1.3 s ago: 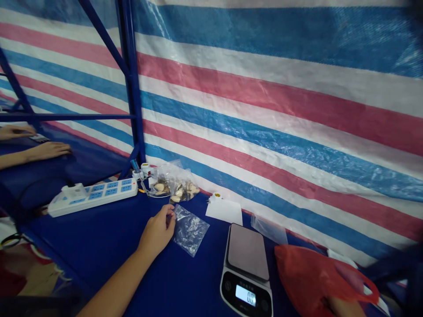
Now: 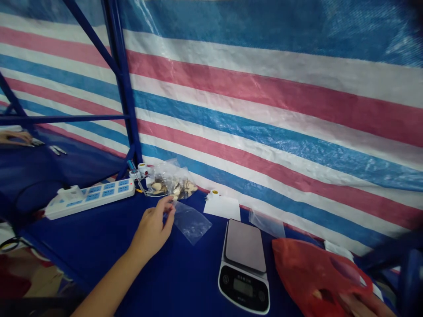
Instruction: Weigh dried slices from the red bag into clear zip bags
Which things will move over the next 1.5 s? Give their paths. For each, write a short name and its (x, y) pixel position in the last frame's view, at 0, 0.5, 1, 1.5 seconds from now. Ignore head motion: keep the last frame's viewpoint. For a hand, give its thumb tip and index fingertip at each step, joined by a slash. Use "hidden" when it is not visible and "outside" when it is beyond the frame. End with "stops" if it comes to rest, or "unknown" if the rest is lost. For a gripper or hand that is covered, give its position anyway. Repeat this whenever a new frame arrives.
clear zip bag: (192, 223) (198, 242) (208, 285) (216, 280)
handful of dried slices: hidden (330, 292) (236, 240) (224, 236)
left hand: (174, 210)/(173, 198) (186, 213)/(195, 195) (210, 257)/(226, 236) (208, 276)/(231, 260)

